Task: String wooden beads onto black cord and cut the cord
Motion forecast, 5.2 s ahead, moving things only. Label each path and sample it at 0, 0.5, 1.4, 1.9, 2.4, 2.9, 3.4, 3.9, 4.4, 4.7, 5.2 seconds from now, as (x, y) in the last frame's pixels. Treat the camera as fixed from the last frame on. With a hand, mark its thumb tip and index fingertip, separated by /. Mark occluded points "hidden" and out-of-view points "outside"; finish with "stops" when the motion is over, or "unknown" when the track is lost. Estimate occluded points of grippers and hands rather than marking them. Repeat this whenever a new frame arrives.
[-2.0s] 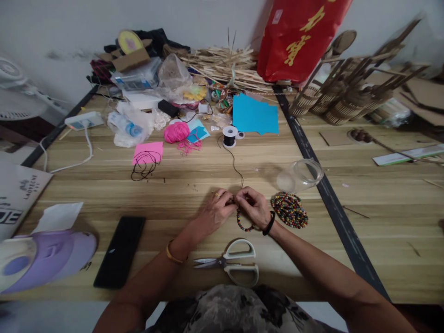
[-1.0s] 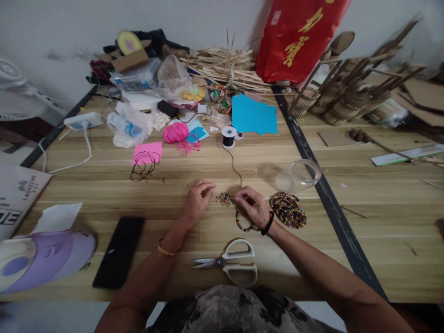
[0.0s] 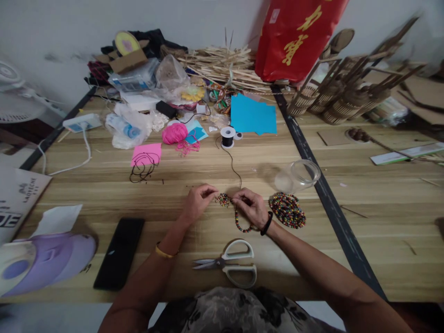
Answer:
left hand: (218, 193)/(218, 194) (227, 203)/(225, 201) stops

